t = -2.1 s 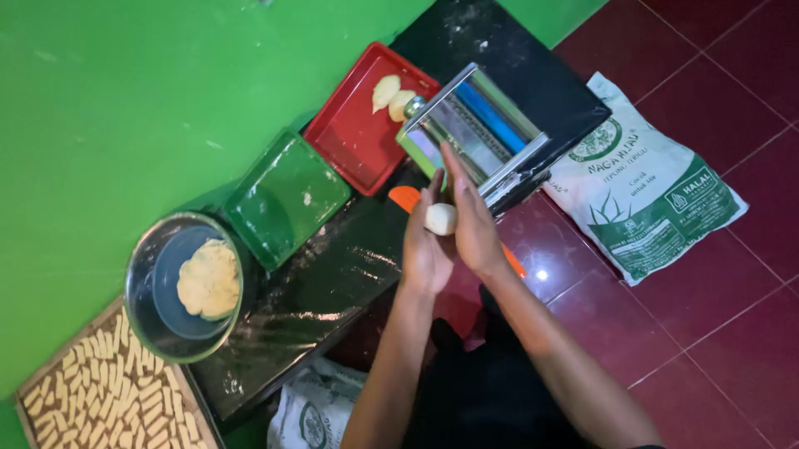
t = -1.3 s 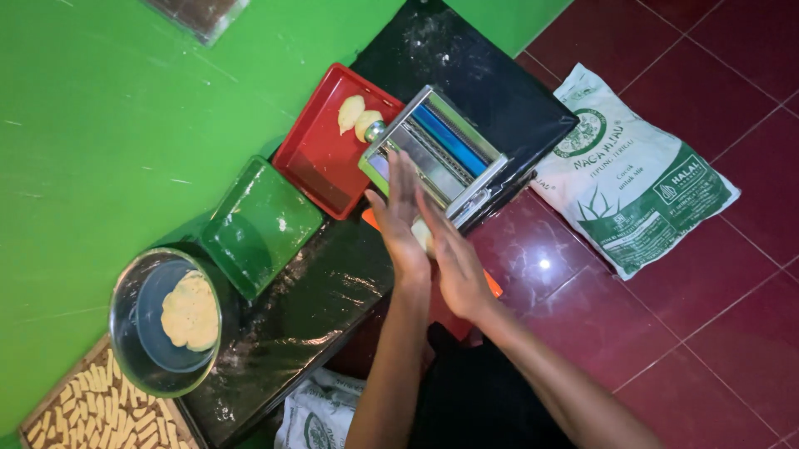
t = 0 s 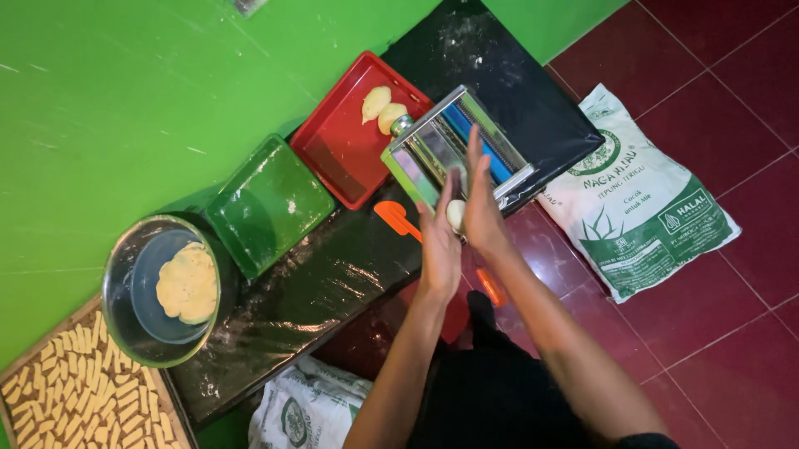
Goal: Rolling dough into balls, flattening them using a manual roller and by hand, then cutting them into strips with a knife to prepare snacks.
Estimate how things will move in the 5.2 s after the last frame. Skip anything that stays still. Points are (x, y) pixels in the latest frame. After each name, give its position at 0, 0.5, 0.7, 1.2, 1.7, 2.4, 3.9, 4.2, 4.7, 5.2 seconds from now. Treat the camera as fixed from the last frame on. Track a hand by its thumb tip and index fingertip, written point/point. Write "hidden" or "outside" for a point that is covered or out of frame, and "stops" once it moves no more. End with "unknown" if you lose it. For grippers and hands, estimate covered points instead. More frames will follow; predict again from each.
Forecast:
small piece of pale dough: (457, 216) (428, 224) (435, 216) (456, 207) (441, 210) (413, 173) (436, 169) (442, 167) (446, 167) (439, 167)
pasta roller crank with orange handle: (489, 287) (489, 287) (489, 287) (489, 287) (489, 287) (489, 287) (446, 321) (453, 341) (532, 290) (510, 263)
left hand: (413, 200)/(450, 166) (370, 164)/(382, 130) (380, 173)/(411, 134) (397, 149)/(401, 118) (397, 158)/(414, 118) (434, 176)/(411, 159) (440, 187)/(436, 148) (439, 186)/(438, 148) (438, 186)/(431, 152) (432, 186)/(417, 164)
right hand: (486, 152)/(474, 122) (452, 228)/(426, 187) (463, 208)/(432, 169) (488, 164)/(457, 130) (467, 206)/(444, 162) (496, 234)/(505, 218) (440, 316)/(452, 308) (465, 318)/(474, 317) (538, 268)/(548, 259) (519, 253)/(529, 246)

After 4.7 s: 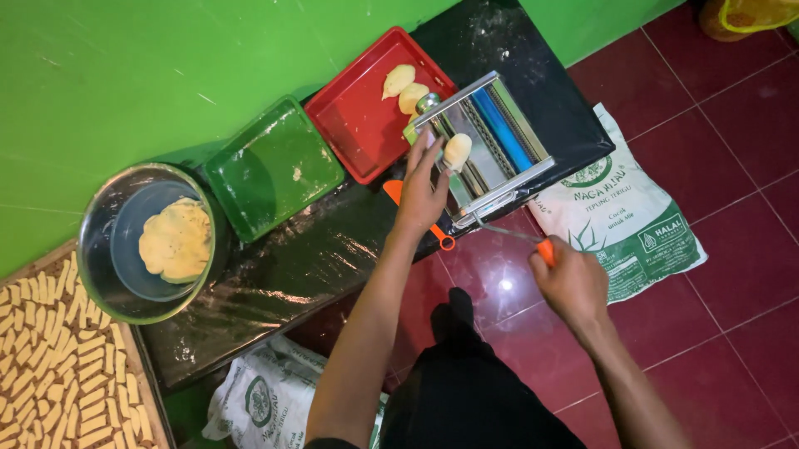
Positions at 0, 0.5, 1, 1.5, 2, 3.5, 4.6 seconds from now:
pasta roller crank with orange handle: (548, 254) (523, 243) (469, 271) (448, 296) (522, 265) (439, 290) (540, 245)
left hand: (447, 170)/(444, 134) (439, 171)/(427, 147) (437, 167)/(426, 145) (437, 169)/(433, 150) stops
right hand: (533, 262)/(542, 255) (512, 250)/(522, 245) (460, 276)/(464, 276) (436, 303)/(440, 305) (520, 266)/(526, 271) (435, 293)/(433, 304) (541, 243)/(547, 252)

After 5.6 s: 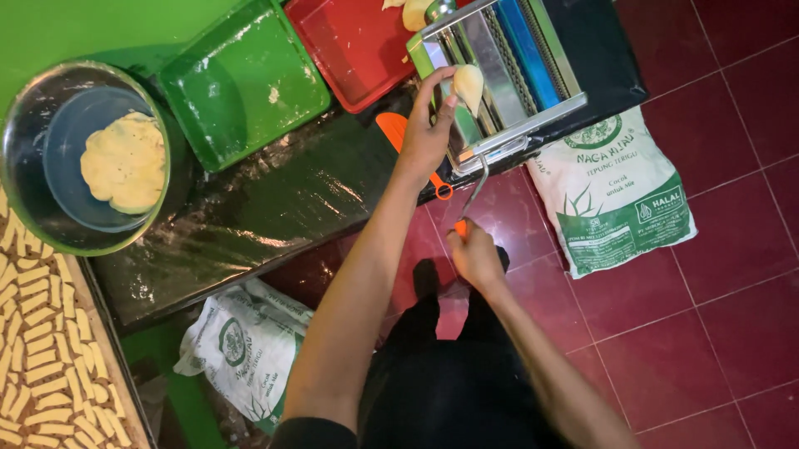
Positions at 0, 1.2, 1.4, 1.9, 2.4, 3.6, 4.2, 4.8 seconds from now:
small piece of pale dough: (468, 87) (467, 87) (467, 85) (464, 88) (461, 85) (456, 70) stops
pasta roller crank with orange handle: (462, 231) (549, 209) (569, 192) (518, 198) (451, 229) (567, 169) (473, 208) (461, 218)
left hand: (457, 99)/(454, 72) (452, 101)/(452, 72) (456, 96)/(453, 71) (454, 97)/(451, 72) (450, 95)/(448, 69) (442, 81)/(444, 53) (441, 84)/(442, 59) (443, 83)/(444, 61)
right hand: (455, 236)/(454, 233) (540, 216)/(542, 226) (560, 197)/(568, 205) (512, 206)/(519, 208) (448, 237)/(446, 231) (556, 174)/(567, 185) (466, 216)/(471, 217) (448, 224)/(452, 236)

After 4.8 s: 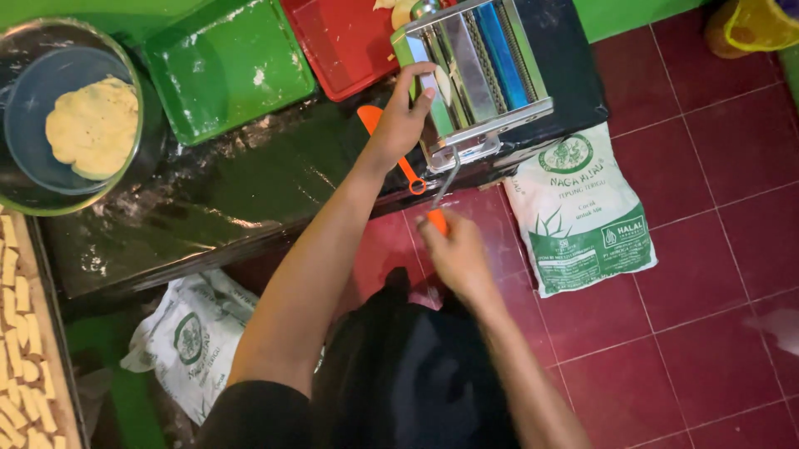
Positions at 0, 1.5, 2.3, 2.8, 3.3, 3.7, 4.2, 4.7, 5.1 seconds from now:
small piece of pale dough: (443, 85) hidden (424, 134) (409, 135) (318, 146) (276, 195) (272, 221) (269, 219) (263, 218)
orange plastic knife: (399, 158) (399, 158) (399, 158) (399, 158) (399, 158) (399, 158) (399, 158) (281, 175) (302, 182)
pasta roller crank with orange handle: (439, 223) (428, 250) (498, 252) (479, 239) stops
left hand: (431, 92)/(434, 71) (413, 92)/(420, 93) (416, 130)/(416, 116) (380, 134)/(384, 113) (296, 135)/(296, 114) (193, 193)/(199, 179) (216, 247)/(213, 234) (215, 255)/(214, 243) (203, 259)/(194, 252)
right hand: (426, 224)/(429, 237) (417, 251)/(415, 259) (484, 244)/(473, 243) (471, 224)/(486, 202) (350, 189)/(318, 204) (352, 167)/(328, 169) (306, 186)/(304, 178) (355, 179)/(352, 162) (375, 184)/(378, 164)

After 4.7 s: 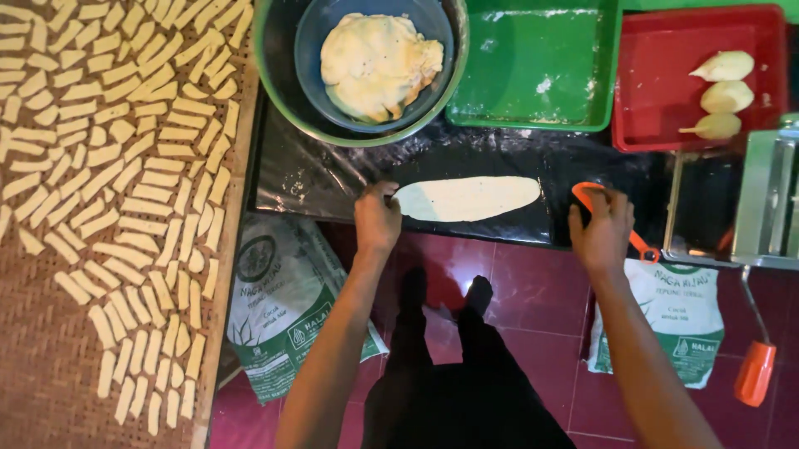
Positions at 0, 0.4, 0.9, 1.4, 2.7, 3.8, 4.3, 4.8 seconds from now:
orange plastic knife: (615, 222) (598, 222) (559, 213) (486, 227) (352, 203) (363, 202) (356, 231) (388, 249)
left hand: (393, 201)/(398, 189) (389, 204)/(385, 192) (403, 216)/(402, 209) (393, 205)/(389, 200) (397, 209)/(395, 205) (403, 210)/(400, 192) (403, 206)/(399, 188) (399, 204)/(391, 177)
right hand: (573, 209)/(585, 192) (595, 230)/(616, 214) (571, 222)/(570, 205) (515, 221)/(505, 216) (406, 210)/(411, 198) (421, 213)/(424, 182) (423, 231)/(424, 196) (444, 247)/(445, 219)

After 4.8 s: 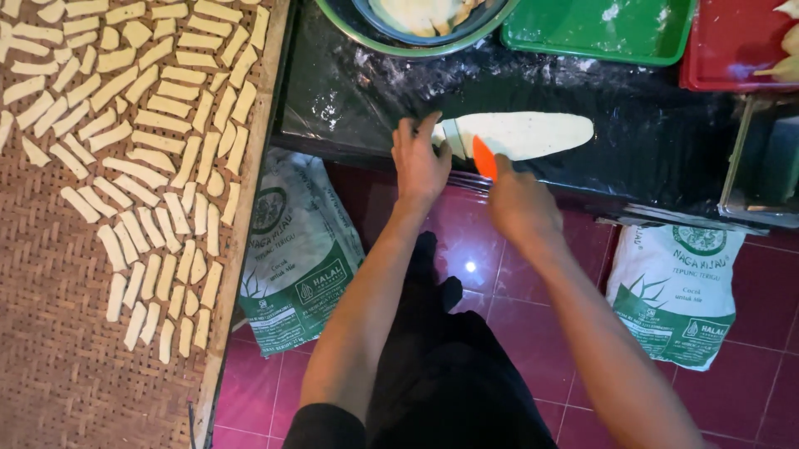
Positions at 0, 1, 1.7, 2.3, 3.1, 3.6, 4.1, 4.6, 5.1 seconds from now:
small piece of pale dough: (513, 135) (513, 138) (508, 128) (509, 137) (486, 138) (489, 134) (491, 137) (481, 138) (480, 136)
orange plastic knife: (488, 163) (488, 163) (480, 119) (490, 150) (493, 125) (484, 123) (500, 164) (510, 144) (491, 119)
left hand: (445, 147)/(440, 116) (464, 156)/(460, 126) (472, 152)/(464, 125) (473, 154)/(465, 125) (477, 154)/(465, 123) (476, 156)/(466, 127) (476, 154)/(464, 123) (482, 152)/(473, 124) (482, 156)/(471, 123)
right hand: (504, 191)/(502, 162) (505, 190)/(501, 164) (495, 140)/(491, 118) (509, 175)/(503, 149) (511, 143)/(505, 122) (502, 144)/(499, 123) (518, 188)/(513, 162) (530, 166)/(523, 142) (511, 137)/(504, 116)

